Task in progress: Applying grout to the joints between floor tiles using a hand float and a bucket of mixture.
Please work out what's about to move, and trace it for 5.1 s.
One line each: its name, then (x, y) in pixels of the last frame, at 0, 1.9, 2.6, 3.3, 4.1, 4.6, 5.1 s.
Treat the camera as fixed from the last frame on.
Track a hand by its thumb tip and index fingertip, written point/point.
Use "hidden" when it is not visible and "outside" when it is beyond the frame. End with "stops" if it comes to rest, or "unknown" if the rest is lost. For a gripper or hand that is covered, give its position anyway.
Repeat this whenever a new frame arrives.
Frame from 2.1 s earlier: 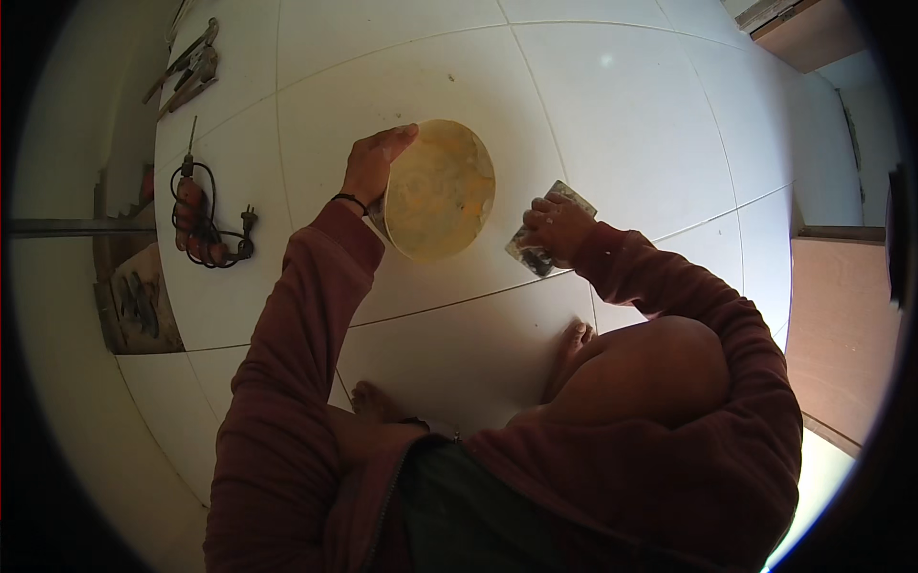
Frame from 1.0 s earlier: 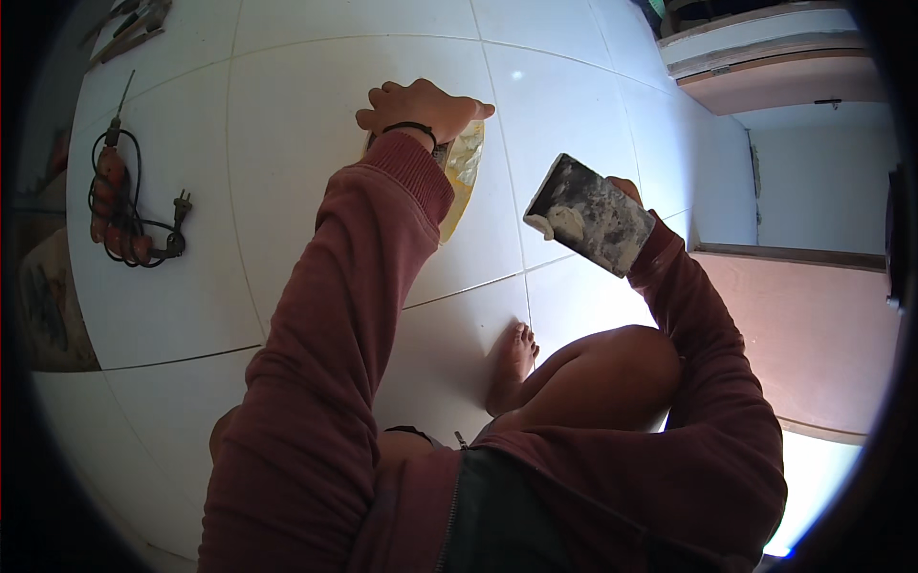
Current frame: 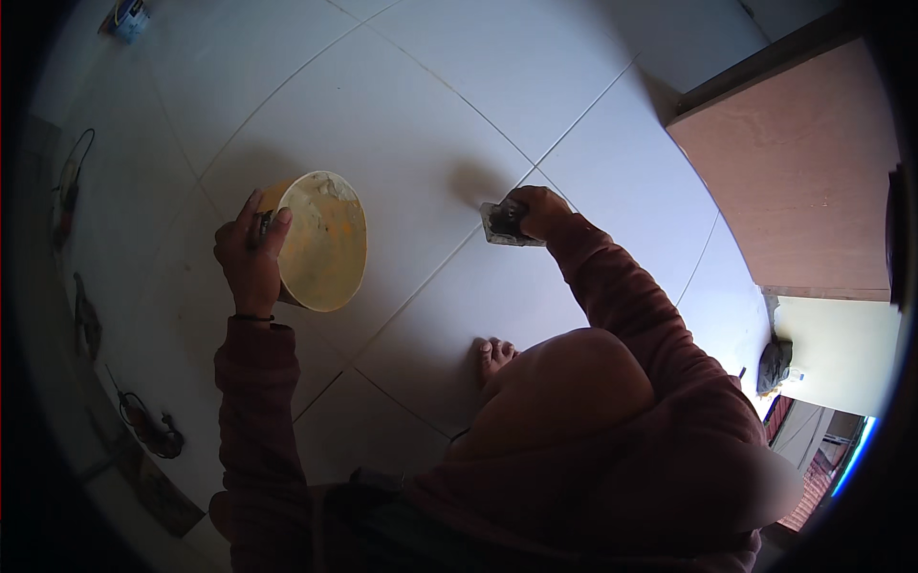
yellow grout bucket: (316, 241) (351, 194) stops
dark rectangular grout float: (511, 223) (484, 65) (403, 134) (386, 150) (523, 203) (528, 207) (541, 245)
left hand: (278, 214)/(260, 194) (300, 225)/(332, 206) (293, 228)/(324, 205) (298, 232)/(326, 213) (271, 237)/(301, 218) stops
right hand: (526, 220)/(510, 207) (531, 67)/(465, 45) (433, 127)/(384, 113) (416, 139)/(370, 126) (537, 204)/(519, 192) (541, 205)/(522, 194) (539, 223)/(520, 219)

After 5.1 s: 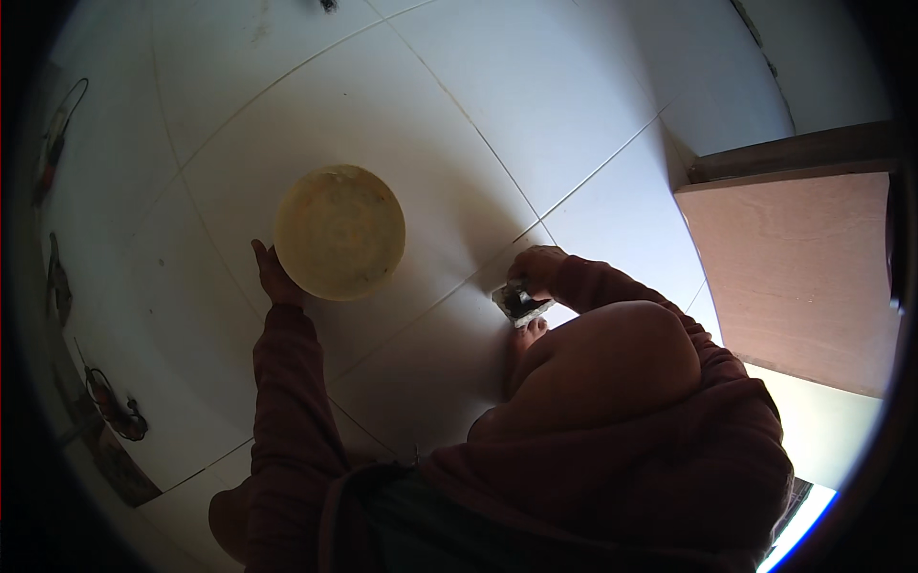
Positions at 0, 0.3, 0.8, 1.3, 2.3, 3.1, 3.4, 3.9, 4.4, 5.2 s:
yellow grout bucket: (340, 232) (340, 232) (340, 232) (340, 232) (340, 232) (339, 231) (351, 221) (379, 218) (380, 210) (345, 223)
dark rectangular grout float: (522, 301) (531, 256) (554, 241) (546, 234) (497, 283) (479, 336) (426, 249) (485, 238) (533, 228) (542, 222)
left hand: (252, 241)/(285, 228) (253, 239)/(286, 230) (252, 241)/(285, 225) (250, 239)/(287, 226) (253, 236)/(287, 222) (280, 226)/(296, 212) (298, 204)/(298, 187) (355, 194)/(328, 169) (343, 175)/(320, 162) (284, 214)/(305, 204)
right hand: (524, 279)/(506, 270) (545, 253)/(527, 241) (559, 247)/(544, 229) (560, 236)/(544, 218) (506, 286)/(493, 264) (490, 326)/(468, 324) (444, 253)/(416, 237) (493, 234)/(466, 207) (547, 212)/(527, 207) (546, 222)/(532, 211)

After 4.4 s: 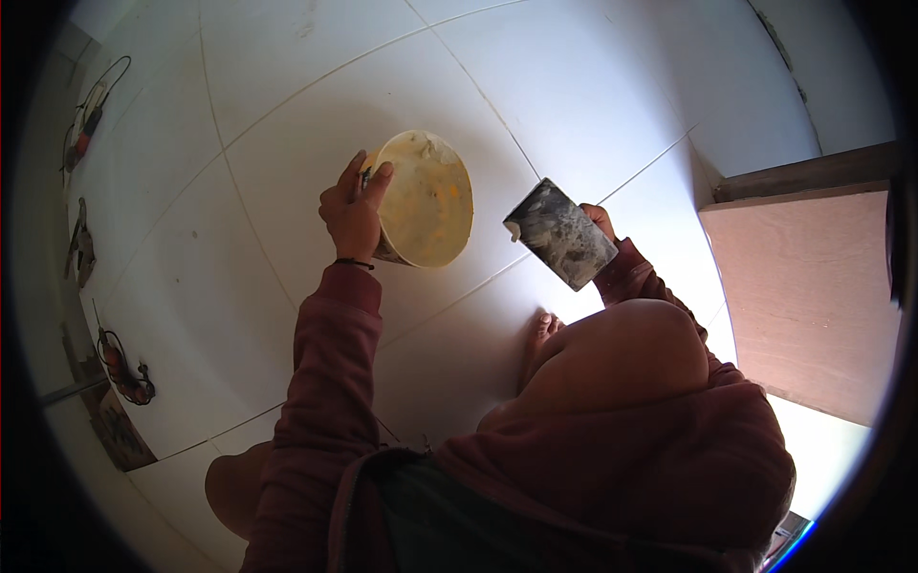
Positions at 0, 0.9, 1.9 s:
yellow grout bucket: (419, 199) (385, 215) (389, 211)
dark rectangular grout float: (561, 235) (570, 232) (577, 204)
left hand: (386, 166)/(364, 153) (325, 200)/(344, 194) (326, 197)/(346, 193)
right hand: (575, 220)/(556, 214) (573, 232)/(561, 221) (582, 207)/(568, 189)

